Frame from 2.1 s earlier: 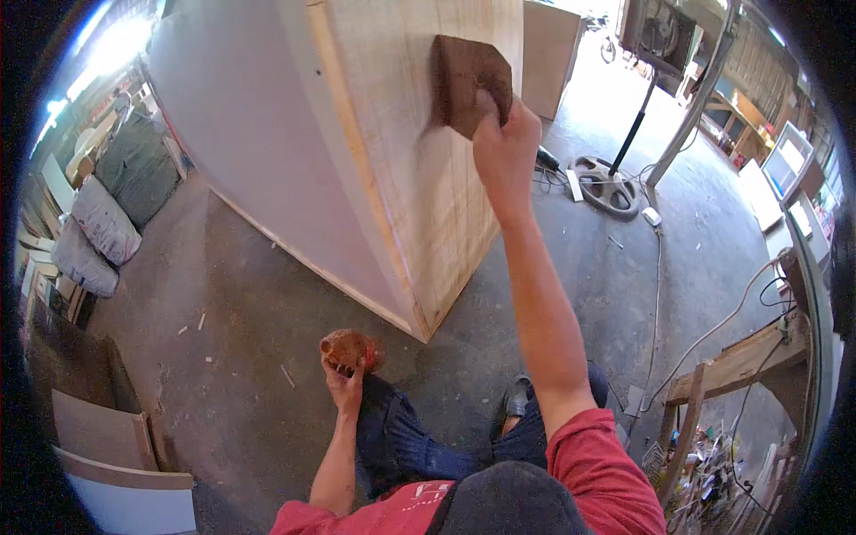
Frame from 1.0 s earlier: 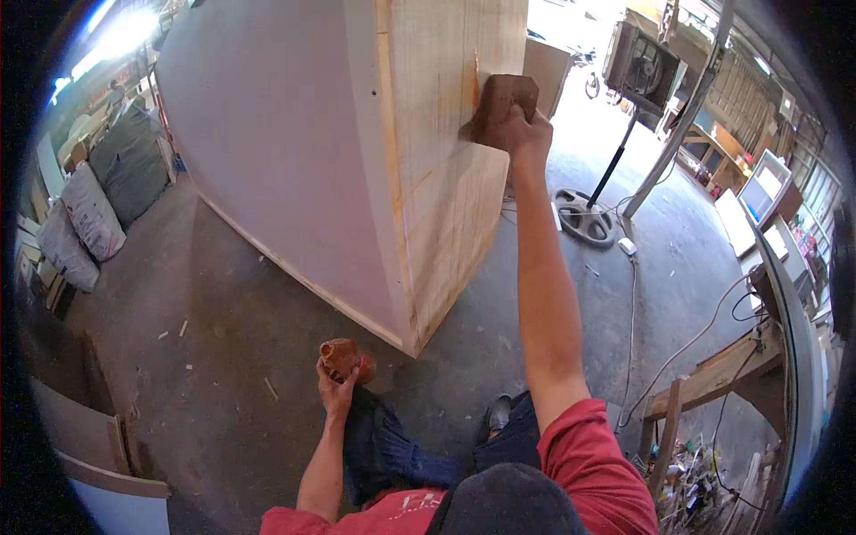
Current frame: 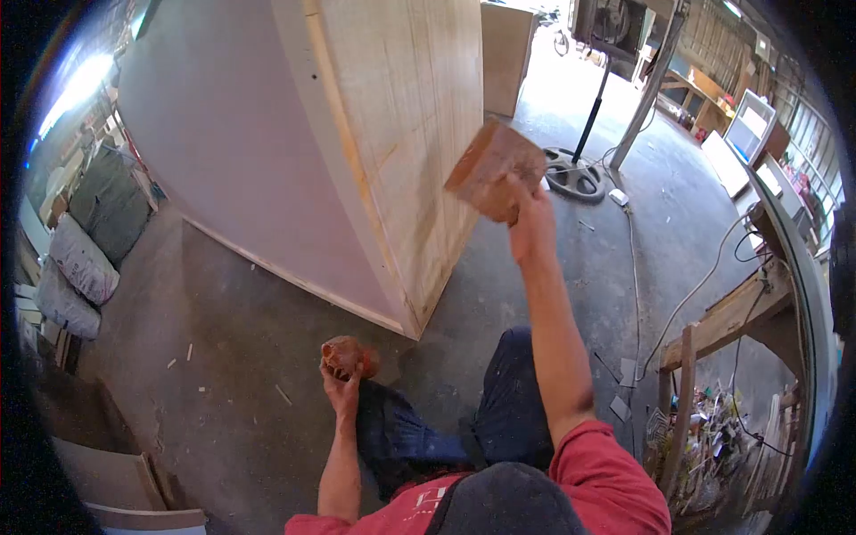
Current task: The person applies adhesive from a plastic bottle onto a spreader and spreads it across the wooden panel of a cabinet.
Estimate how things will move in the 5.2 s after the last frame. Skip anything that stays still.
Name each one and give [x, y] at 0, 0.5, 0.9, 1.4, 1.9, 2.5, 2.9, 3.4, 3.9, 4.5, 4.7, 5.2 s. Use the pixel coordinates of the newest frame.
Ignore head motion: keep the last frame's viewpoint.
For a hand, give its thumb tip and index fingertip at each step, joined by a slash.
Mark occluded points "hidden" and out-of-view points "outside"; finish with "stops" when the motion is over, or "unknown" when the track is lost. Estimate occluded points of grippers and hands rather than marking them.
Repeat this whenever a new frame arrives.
flat brown spreader: [495, 169] [485, 125] [473, 112] [392, 238] [438, 144] [426, 186] [386, 309] [495, 121] [476, 125] [473, 84] [480, 92] [475, 154]
plastic adhesive bottle with red label: [349, 358] [313, 371] [259, 374] [291, 352] [295, 370] [301, 373] [309, 370] [295, 397] [300, 403] [305, 409] [304, 408] [311, 392]
left hand: [360, 366]/[330, 350] [319, 373]/[291, 368] [263, 385]/[238, 383] [296, 356]/[263, 353] [298, 376]/[269, 370] [305, 378]/[275, 375] [314, 374]/[284, 368] [299, 400]/[270, 396] [304, 405]/[276, 401] [311, 410]/[280, 410] [308, 408]/[277, 410] [316, 395]/[285, 392]
right hand: [512, 176]/[507, 166] [487, 135]/[488, 125] [484, 122]/[480, 118] [418, 248]/[407, 233] [454, 169]/[456, 160] [458, 209]/[452, 195] [423, 319]/[412, 306] [493, 132]/[493, 126] [490, 110]/[491, 114] [486, 104]/[482, 90] [497, 113]/[491, 98] [482, 163]/[479, 151]

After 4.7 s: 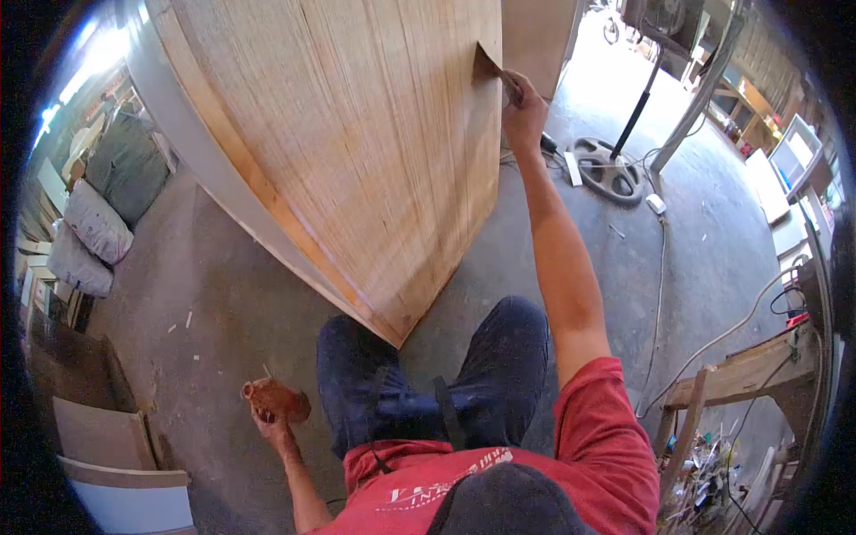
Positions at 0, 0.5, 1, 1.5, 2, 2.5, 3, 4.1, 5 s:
flat brown spreader: [492, 66] [478, 145] [390, 255] [355, 351] [363, 255] [415, 283] [391, 326] [391, 323] [360, 302]
plastic adhesive bottle with red label: [277, 400] [283, 387] [276, 368] [270, 354] [268, 365] [266, 365] [263, 368] [268, 364] [264, 359]
left hand: [280, 402]/[252, 398] [286, 392]/[258, 383] [281, 376]/[251, 365] [275, 363]/[246, 350] [274, 373]/[242, 359] [272, 375]/[242, 361] [269, 378]/[239, 365] [272, 372]/[242, 359] [268, 368]/[239, 354]
right hand: [514, 94]/[507, 74] [486, 158]/[483, 142] [426, 280]/[414, 262] [392, 367]/[371, 350] [377, 302]/[368, 260] [419, 314]/[415, 299] [401, 348]/[400, 328] [398, 355]/[399, 334] [365, 304]/[361, 287]

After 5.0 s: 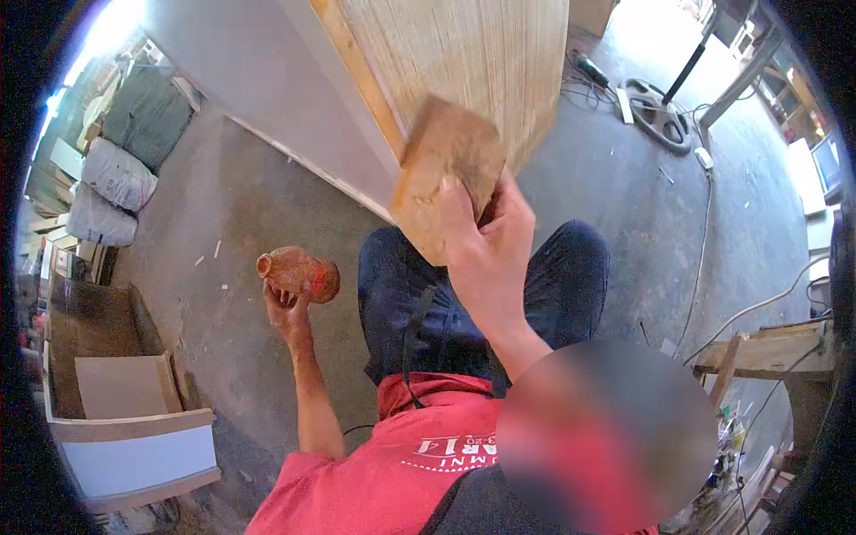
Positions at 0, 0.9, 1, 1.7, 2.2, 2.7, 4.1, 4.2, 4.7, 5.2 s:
flat brown spreader: [445, 174] [413, 192] [465, 214] [486, 267] [478, 266] [472, 268] [574, 91] [567, 77] [554, 2] [569, 99]
plastic adhesive bottle with red label: [300, 274] [267, 266] [275, 265] [371, 244] [380, 245] [371, 252] [315, 231] [312, 257] [295, 280] [305, 274]
left hand: [305, 283]/[271, 271] [263, 273]/[228, 241] [276, 273]/[245, 223] [388, 256]/[391, 200] [394, 254]/[394, 203] [384, 262]/[387, 202] [315, 240]/[288, 235] [308, 268]/[284, 259] [290, 293]/[260, 292] [303, 283]/[271, 282]
right hand: [453, 175]/[447, 158] [437, 245]/[433, 205] [482, 252]/[482, 225] [494, 293]/[485, 274] [486, 290]/[474, 270] [482, 288]/[470, 271] [581, 88]/[576, 87] [576, 68]/[570, 71] [577, 40]/[569, 21] [574, 113]/[571, 103]

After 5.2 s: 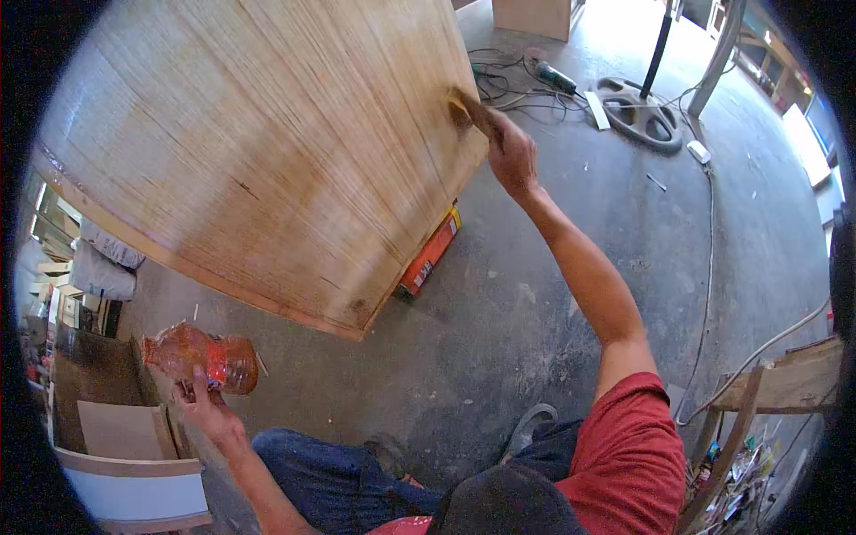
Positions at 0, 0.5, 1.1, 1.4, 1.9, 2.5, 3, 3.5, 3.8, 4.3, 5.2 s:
flat brown spreader: [475, 112] [451, 61] [449, 28] [468, 85] [482, 93] [443, 140] [367, 270] [358, 363] [427, 305] [433, 230] [420, 289]
plastic adhesive bottle with red label: [202, 358] [204, 358] [202, 358] [202, 358] [199, 361] [192, 375] [189, 380] [190, 381] [187, 385] [190, 377] [192, 379]
left hand: [194, 369]/[178, 364] [194, 365]/[181, 358] [195, 368]/[180, 361] [194, 370]/[175, 360] [191, 374]/[175, 365] [182, 387]/[170, 379] [178, 395]/[169, 384] stops
right hand: [485, 129]/[479, 116] [458, 80]/[461, 56] [461, 57]/[462, 33] [477, 98]/[476, 79] [488, 103]/[489, 84] [459, 153]/[454, 136] [395, 286]/[372, 267] [387, 374]/[359, 366] [442, 316]/[435, 306] [452, 249]/[445, 229] [456, 289]/[427, 281]

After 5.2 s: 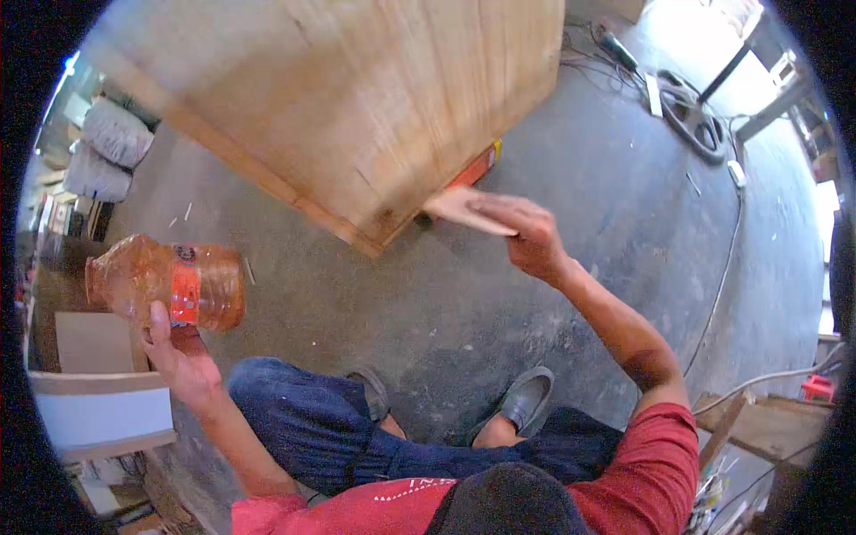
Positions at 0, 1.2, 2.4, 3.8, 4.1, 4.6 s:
flat brown spreader: [464, 210] [558, 2] [401, 288] [371, 268] [360, 268] outside
plastic adhesive bottle with red label: [169, 284] [156, 304] [236, 323] [233, 303] [231, 289] hidden
left hand: [151, 307]/[141, 288] [143, 326]/[132, 311] [257, 348]/[251, 245] [233, 317]/[239, 237] [216, 310]/[217, 225] unknown
right hand: [503, 221]/[476, 202] outside [417, 301]/[400, 282] [388, 292]/[365, 273] [425, 268]/[379, 253] outside

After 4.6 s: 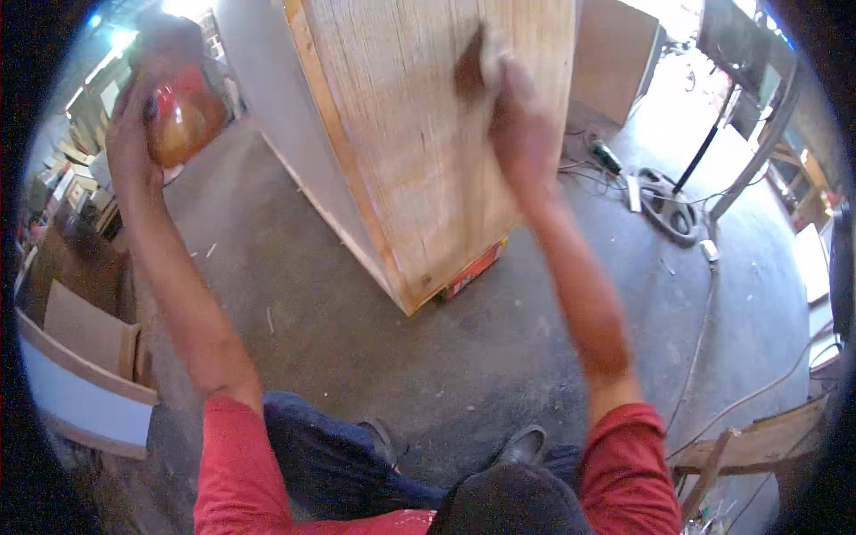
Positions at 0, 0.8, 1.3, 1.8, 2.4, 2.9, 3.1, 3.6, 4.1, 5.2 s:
flat brown spreader: [491, 60] outside [458, 83] [260, 38] [482, 159] [446, 131] [377, 186] [465, 186] [452, 195] [493, 222]
plastic adhesive bottle with red label: [178, 91] [164, 134] [162, 135] [170, 123] [171, 131] [176, 131] [183, 132] [170, 133] [166, 135] [171, 123]
left hand: [149, 77]/[145, 74] [144, 132]/[142, 136] [141, 132]/[138, 135] [145, 121]/[143, 116] [147, 125]/[147, 123] [154, 126]/[151, 120] [157, 121]/[153, 119] [152, 116]/[146, 110] [141, 121]/[144, 118] [156, 106]/[155, 102]
right hand: [501, 108]/[505, 78] outside [474, 86]/[473, 71] [252, 15]/[285, 19] [482, 165]/[486, 146] [452, 154]/[453, 144] [391, 219]/[387, 194] [476, 221]/[478, 202] [462, 220]/[462, 205] [496, 247]/[496, 227]

